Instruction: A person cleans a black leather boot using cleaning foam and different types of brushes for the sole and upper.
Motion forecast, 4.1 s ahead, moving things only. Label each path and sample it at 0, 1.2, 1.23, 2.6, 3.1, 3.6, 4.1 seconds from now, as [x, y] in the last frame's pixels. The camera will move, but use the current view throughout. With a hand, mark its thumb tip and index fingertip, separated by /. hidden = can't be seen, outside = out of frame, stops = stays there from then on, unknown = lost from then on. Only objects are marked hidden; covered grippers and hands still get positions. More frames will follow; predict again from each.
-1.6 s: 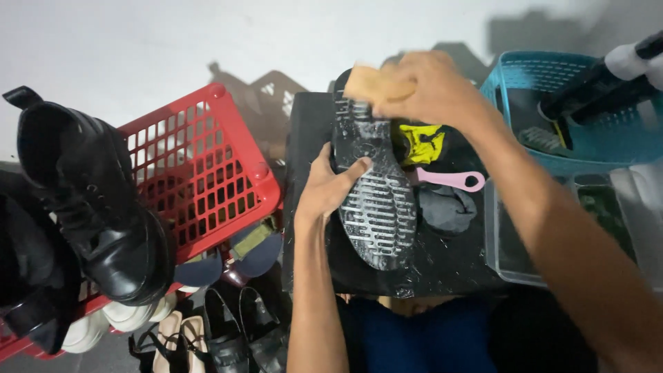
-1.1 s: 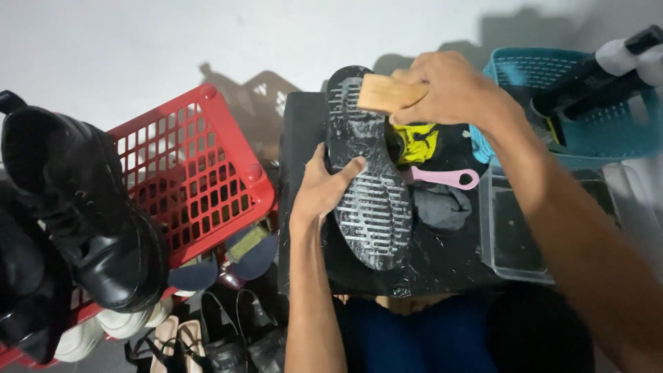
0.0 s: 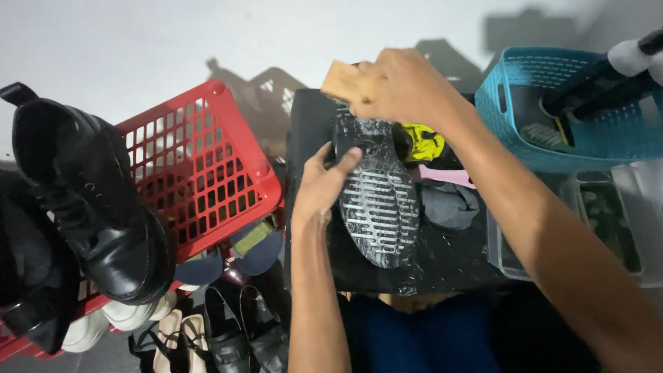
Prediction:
wooden block scrub brush: [354, 85] [389, 198] [390, 211] [404, 240] [393, 247] [378, 164] [401, 240]
left hand: [360, 148]/[349, 140] [348, 133]/[345, 142] [349, 133]/[346, 143] [343, 139]/[339, 150] [344, 131]/[341, 145] [348, 134]/[345, 142] [349, 138]/[343, 147]
right hand: [355, 109]/[382, 104] [391, 227]/[391, 191] [394, 240]/[391, 205] [405, 263]/[415, 230] [392, 266]/[392, 232] [379, 186]/[390, 158] [399, 265]/[399, 228]

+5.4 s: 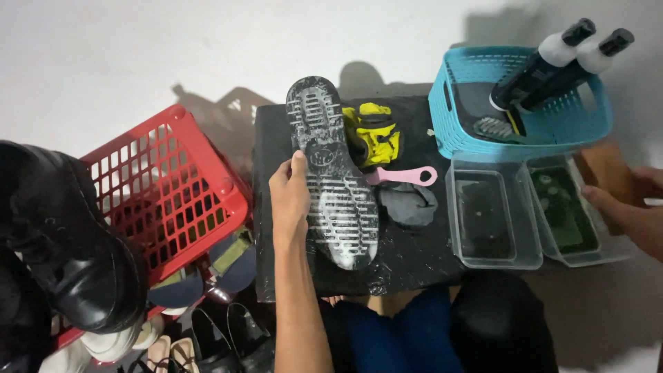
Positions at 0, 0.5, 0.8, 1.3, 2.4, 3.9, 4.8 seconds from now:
black leather boot with soapy sole: [330, 173] [330, 170] [332, 169] [331, 168] [333, 170] [306, 177] [310, 187]
wooden block scrub brush: [609, 174] [565, 186] [562, 181] [554, 166] [359, 200] [347, 172] [337, 130]
left hand: [297, 152]/[302, 178] [301, 153]/[310, 165] [301, 154]/[289, 158] [299, 152]/[288, 156] [308, 152]/[297, 161] [299, 146]/[280, 152] [285, 148]/[274, 155]
right hand: [588, 200]/[622, 176] [548, 196]/[578, 186] unknown

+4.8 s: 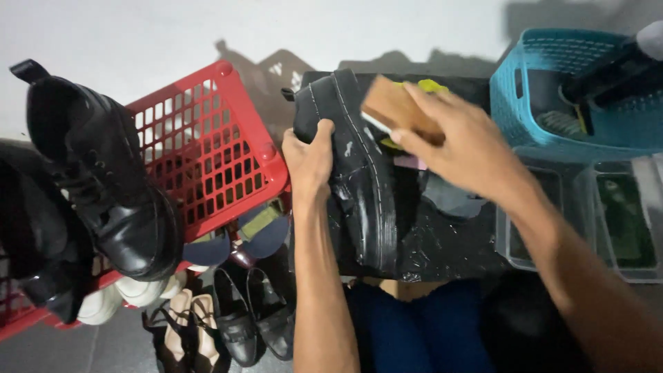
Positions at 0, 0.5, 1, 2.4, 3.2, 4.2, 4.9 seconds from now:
black leather boot with soapy sole: [354, 171] [355, 170] [357, 168] [359, 170] [324, 157] [347, 152] [382, 146]
wooden block scrub brush: [400, 113] [371, 73] [386, 107] [361, 65] [373, 104] [421, 129] [443, 145]
left hand: [336, 127]/[320, 133] [329, 129]/[315, 131] [329, 127]/[318, 128] [338, 130]/[325, 131] [285, 128]/[301, 130] [282, 118]/[328, 106] [326, 117]/[321, 107]
right hand: [394, 140]/[402, 94] [371, 102]/[369, 59] [395, 131]/[382, 91] [358, 91]/[373, 82] [375, 129]/[381, 94] [432, 145]/[399, 154] [426, 180]/[411, 152]

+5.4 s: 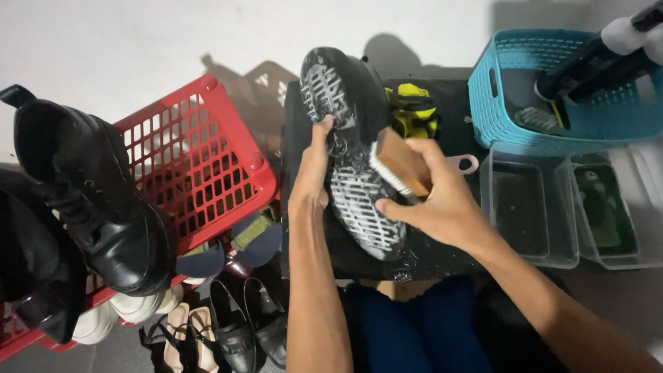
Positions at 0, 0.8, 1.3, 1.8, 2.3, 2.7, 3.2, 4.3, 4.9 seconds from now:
black leather boot with soapy sole: [355, 153] [362, 164] [362, 167] [359, 166] [355, 157] [352, 153] [353, 152] [360, 166] [359, 163]
wooden block scrub brush: [399, 166] [373, 69] [357, 117] [358, 123] [385, 216] [403, 219] [415, 257] [364, 117] [343, 63]
left hand: [346, 105]/[339, 129] [330, 115]/[331, 127] [314, 118]/[324, 114] [313, 121]/[316, 112] [310, 116]/[331, 124] [307, 115]/[333, 111] [304, 116]/[328, 121] [309, 122]/[321, 110] [306, 126]/[314, 117]
right hand: [378, 211]/[402, 146] [369, 97]/[372, 41] [363, 135]/[358, 100] [366, 154]/[354, 119] [403, 230]/[367, 190] [410, 256]/[389, 205] [421, 264]/[392, 223] [371, 133]/[356, 96] [343, 85]/[337, 39]

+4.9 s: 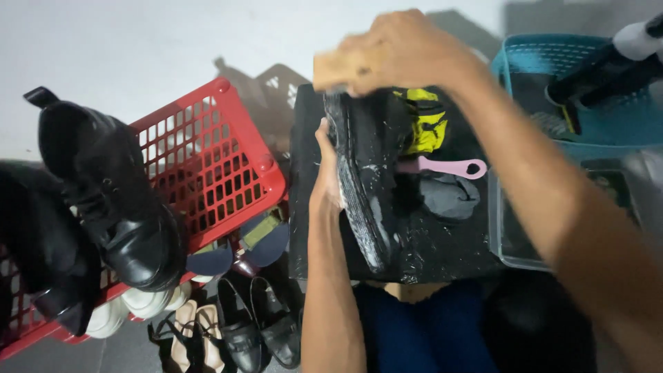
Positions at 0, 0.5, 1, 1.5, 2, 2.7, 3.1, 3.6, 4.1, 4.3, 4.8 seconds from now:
black leather boot with soapy sole: [367, 166] [367, 166] [363, 162] [351, 157] [353, 157] [351, 156] [347, 156] [346, 160] [340, 158] [338, 155] [351, 156]
wooden block scrub brush: [352, 68] [352, 71] [464, 45] [463, 93] [452, 107] [476, 113] stops
pink handled brush: [439, 167] [439, 167] [439, 167] [439, 167] [439, 167] [437, 164] [449, 168] [610, 176] [645, 197] [572, 206] [530, 198]
left hand: [315, 130]/[323, 120] [316, 128]/[326, 121] [325, 122]/[364, 123] [333, 118]/[351, 114] [329, 124]/[337, 126] [330, 114]/[344, 129] [324, 122]/[327, 124] [327, 126]/[323, 124] [308, 125]/[328, 122] [309, 124]/[325, 120] [327, 128]/[338, 128]
right hand: [352, 90]/[347, 44] [355, 91]/[353, 47] [454, 46]/[449, 36] [462, 82]/[462, 83] [470, 97]/[463, 117] [444, 157]/[464, 166] [468, 168]/[468, 181] [649, 189]/[633, 200] outside/[660, 221] [603, 222]/[589, 235] [542, 224]/[542, 222]

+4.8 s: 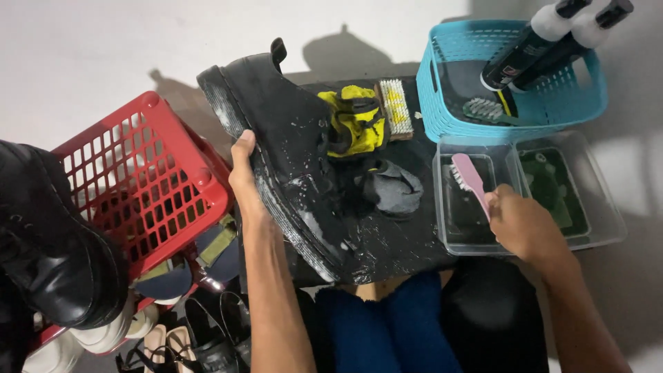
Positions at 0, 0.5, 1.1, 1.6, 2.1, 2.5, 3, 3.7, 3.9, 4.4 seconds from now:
black leather boot with soapy sole: [286, 161] [296, 162] [318, 168] stops
pink handled brush: [476, 184] [491, 174] [336, 120] [348, 130] [351, 118] [340, 131] [333, 80] [328, 75] [330, 75] [348, 121]
left hand: [253, 134]/[271, 132] [267, 128]/[283, 129] [294, 133]/[300, 143] [292, 128]/[301, 137] [286, 126]/[295, 136] [290, 127]/[300, 139] [292, 130]/[305, 139] [292, 133]/[305, 139] [291, 133]/[304, 134] [291, 131]/[302, 141]
right hand: [490, 209]/[492, 206] [503, 184]/[503, 204] [359, 122]/[349, 109] [373, 130]/[367, 120] [375, 129]/[366, 121] [366, 129]/[352, 115] [348, 102]/[350, 106] [343, 91]/[339, 88] [347, 88]/[342, 81] [367, 130]/[363, 123]

